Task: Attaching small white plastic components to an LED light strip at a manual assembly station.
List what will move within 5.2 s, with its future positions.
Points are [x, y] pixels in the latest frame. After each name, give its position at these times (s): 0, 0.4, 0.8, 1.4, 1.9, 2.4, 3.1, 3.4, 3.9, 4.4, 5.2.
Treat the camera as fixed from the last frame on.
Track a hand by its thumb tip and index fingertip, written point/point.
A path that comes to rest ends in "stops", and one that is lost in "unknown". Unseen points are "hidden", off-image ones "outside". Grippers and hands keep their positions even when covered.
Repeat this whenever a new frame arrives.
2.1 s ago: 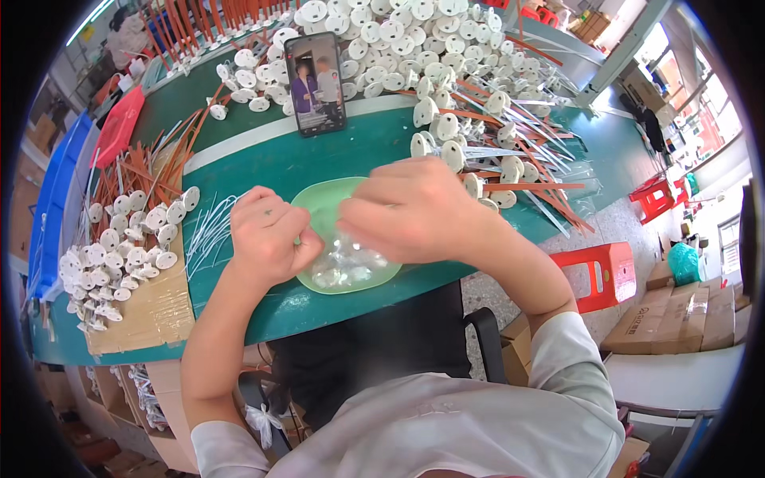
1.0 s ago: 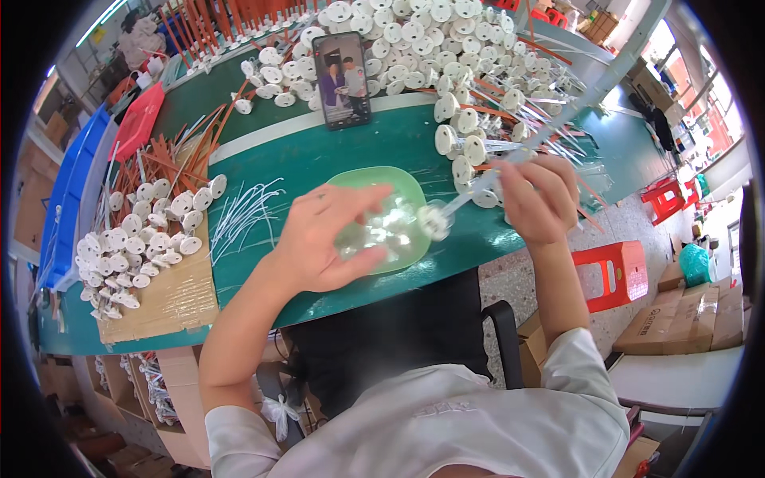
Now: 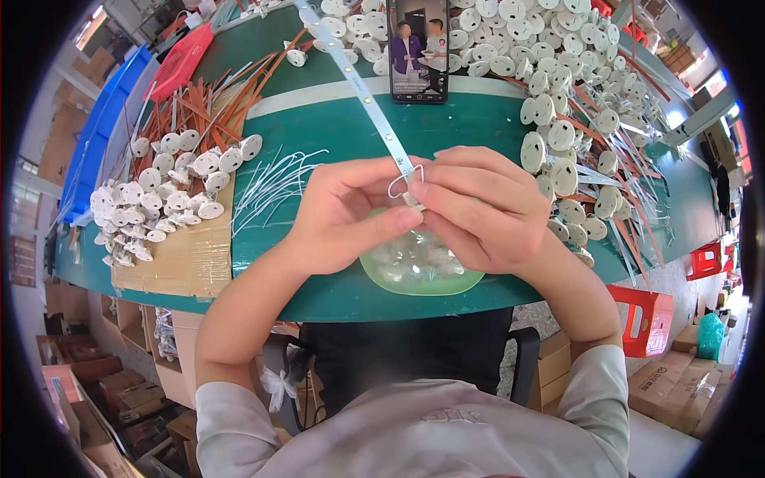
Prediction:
LED strip with round white base: [372, 110] [353, 113] [358, 106] [299, 83] [320, 90] [270, 98] [285, 122] [293, 119] [287, 124] [282, 91] [271, 179]
small translucent plastic tab: hidden hidden hidden hidden hidden [401, 212] [422, 158] [419, 163] [420, 159] [425, 148] [414, 179]
left hand: [416, 212]/[427, 165] [403, 202]/[410, 156] [407, 213]/[420, 151] [395, 170]/[394, 117] [400, 173]/[392, 124] [393, 170]/[382, 122] [400, 225]/[401, 157] [405, 232]/[413, 173] [408, 226]/[415, 172] [378, 150]/[367, 114] [390, 207]/[386, 120]
right hand: [428, 200]/[421, 186] [428, 192]/[409, 176] [430, 199]/[411, 190] [408, 237]/[403, 224] [420, 263]/[405, 238] [417, 218]/[416, 214] [435, 163]/[431, 155] [430, 166]/[427, 158] [433, 163]/[430, 154] [444, 154]/[440, 144] [429, 178]/[433, 174]

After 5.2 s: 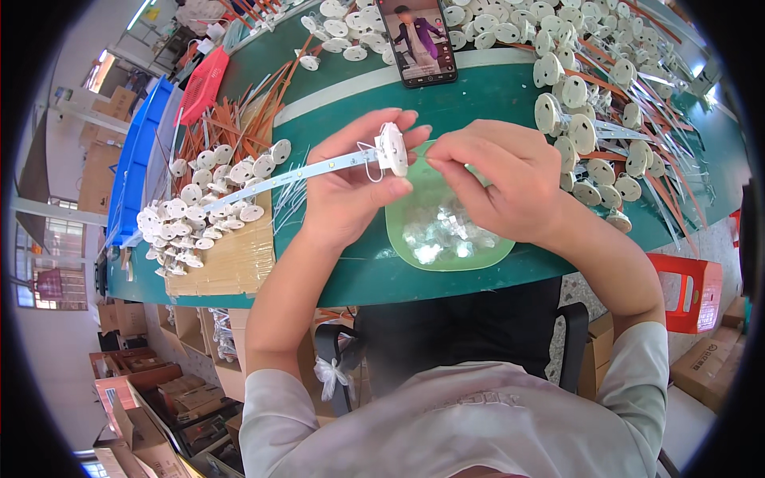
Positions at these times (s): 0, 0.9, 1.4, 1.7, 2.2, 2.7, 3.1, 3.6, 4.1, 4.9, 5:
LED strip with round white base: [293, 176] [316, 185] [312, 171] [258, 111] hidden hidden hidden hidden hidden hidden hidden
LED strip with round white base: hidden hidden hidden hidden hidden hidden hidden [595, 65] [384, 63] [347, 80] [347, 79]
small translucent plastic tab: [424, 157] [423, 169] [417, 178] hidden hidden hidden hidden hidden hidden hidden hidden
left hand: [406, 186]/[391, 106] [425, 209]/[410, 122] [415, 195]/[409, 122] [346, 116]/[342, 112] [227, 114]/[205, 123] [399, 132]/[396, 132] [410, 132]/[402, 130] [427, 145]/[428, 105] [388, 121]/[420, 88] [422, 166]/[412, 122] [417, 161]/[410, 121]
right hand: [440, 154]/[441, 149] [438, 168]/[428, 165] [433, 176]/[425, 174] [440, 140]/[435, 133] [424, 174]/[427, 167] [425, 184]/[432, 179] [641, 70]/[641, 53] [600, 64]/[591, 51] [423, 148]/[406, 114] [450, 163]/[432, 151] [450, 160]/[434, 148]

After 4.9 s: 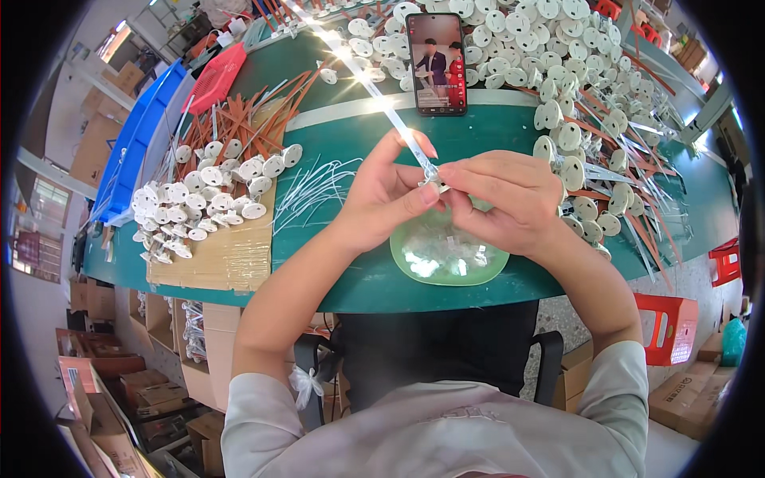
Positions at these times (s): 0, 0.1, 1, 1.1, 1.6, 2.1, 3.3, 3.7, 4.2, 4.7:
LED strip with round white base: [379, 98] [378, 97] [315, 162] [315, 162] [322, 164] [321, 161] [326, 180] [328, 167] [346, 174] [345, 174]
small translucent plastic tab: hidden hidden hidden hidden [427, 202] [430, 177] [431, 180] [432, 188] [438, 186] [439, 186]
left hand: [433, 185]/[427, 146] [429, 180]/[425, 145] [422, 168]/[415, 117] [424, 169]/[415, 119] [431, 185]/[423, 128] [426, 181]/[419, 126] [436, 202]/[428, 137] [427, 218]/[434, 149] [432, 202]/[430, 138] [431, 205]/[430, 142]
right hand: [456, 187]/[446, 173] [457, 184]/[448, 171] [438, 237]/[429, 216] [441, 245]/[433, 229] [436, 206]/[436, 201] [438, 180]/[433, 177] [446, 184]/[437, 174] [445, 198]/[437, 186] [450, 184]/[450, 177] [453, 184]/[453, 179]

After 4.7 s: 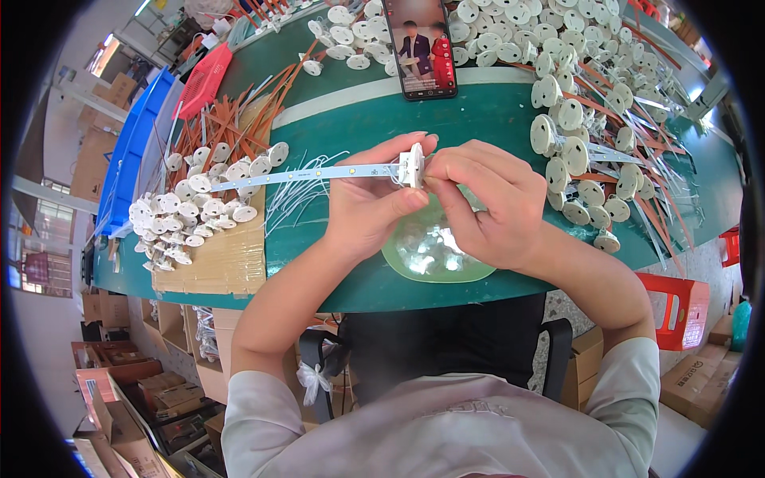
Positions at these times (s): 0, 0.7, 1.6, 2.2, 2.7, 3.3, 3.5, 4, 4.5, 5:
LED strip with round white base: [323, 173] [320, 173] [233, 118] hidden hidden hidden hidden hidden hidden hidden
LED strip with round white base: hidden hidden hidden [656, 142] [665, 137] [408, 57] [450, 69] [402, 99] [395, 95] [311, 83]
left hand: [418, 200]/[414, 130] [423, 202]/[414, 131] [247, 128]/[224, 136] [329, 109]/[309, 102] [395, 144]/[383, 121] [417, 153]/[408, 114] [438, 180]/[440, 126] [420, 189]/[442, 146] [423, 176]/[436, 141] [357, 121]/[359, 93]
right hand: [441, 174]/[438, 170] [435, 183]/[434, 176] [418, 175]/[410, 164] [655, 151]/[658, 141] [669, 144]/[671, 141] [437, 147]/[457, 122] [430, 164]/[402, 150] [453, 167]/[435, 155] [443, 158]/[430, 150] [428, 201]/[450, 172]

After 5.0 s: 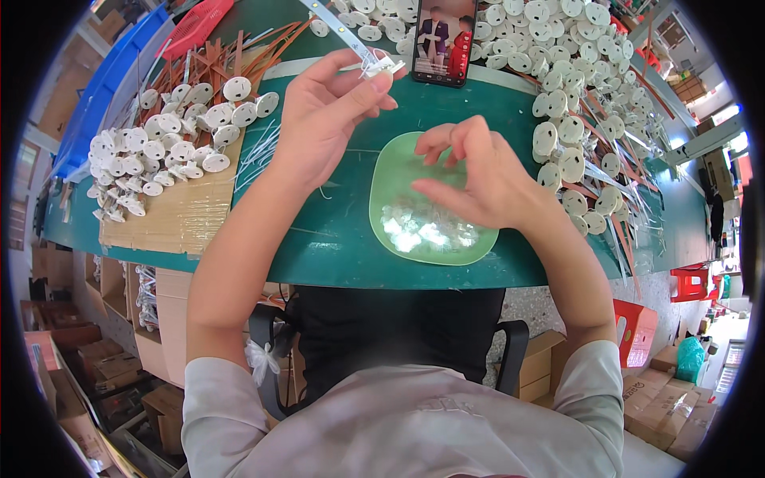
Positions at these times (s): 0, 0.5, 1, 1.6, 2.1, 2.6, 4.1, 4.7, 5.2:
LED strip with round white base: [341, 30] [316, 39] [324, 42] [315, 54] [337, 57] [346, 57] [329, 73] [346, 105] [348, 106]
small translucent plastic tab: hidden hidden hidden [412, 210] [416, 193] [419, 172] [440, 124] [442, 137] [435, 142]
left hand: [380, 79]/[384, 55] [390, 83]/[380, 59] [398, 92]/[389, 66] [408, 106]/[405, 73] [413, 118]/[411, 85] [414, 121]/[415, 91] [430, 183]/[440, 138] [423, 161]/[428, 89] [423, 159]/[426, 94]
right hand: [423, 179]/[458, 152] [419, 217]/[422, 184] [421, 223]/[402, 207] [428, 219]/[424, 209] [426, 197]/[428, 186] [430, 175]/[421, 164] [453, 126]/[454, 117] [463, 137]/[470, 133] [451, 145]/[457, 137]

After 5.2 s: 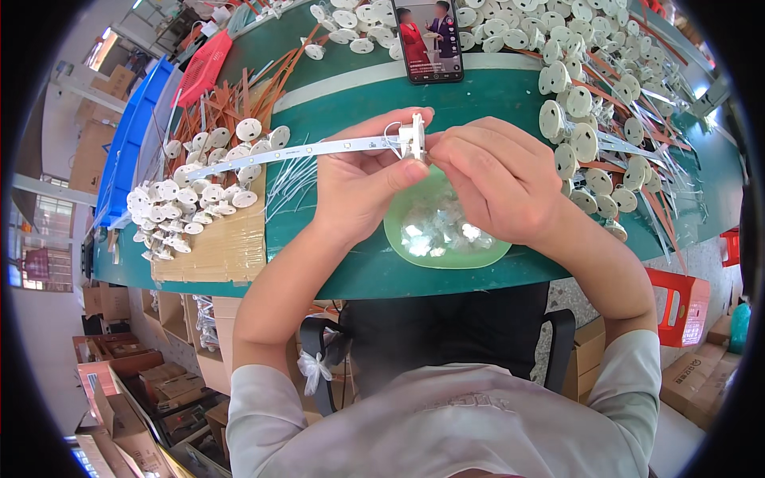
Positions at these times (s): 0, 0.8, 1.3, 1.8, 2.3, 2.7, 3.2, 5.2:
LED strip with round white base: [317, 149] [317, 111] [306, 75] [199, 123] [218, 125] stops
left hand: [418, 171]/[410, 105] [412, 182]/[418, 130] [418, 142]/[406, 95] [224, 113]/[200, 119] [243, 95]/[215, 101] [414, 139]/[396, 120] [413, 144]/[399, 132] [417, 149]/[404, 139]
right hand: [446, 151]/[445, 144] [432, 177]/[431, 167] [447, 147]/[454, 141] [439, 148]/[445, 145] [438, 162]/[431, 159] [462, 177]/[452, 177] [458, 190]/[446, 187] [456, 197]/[442, 193]

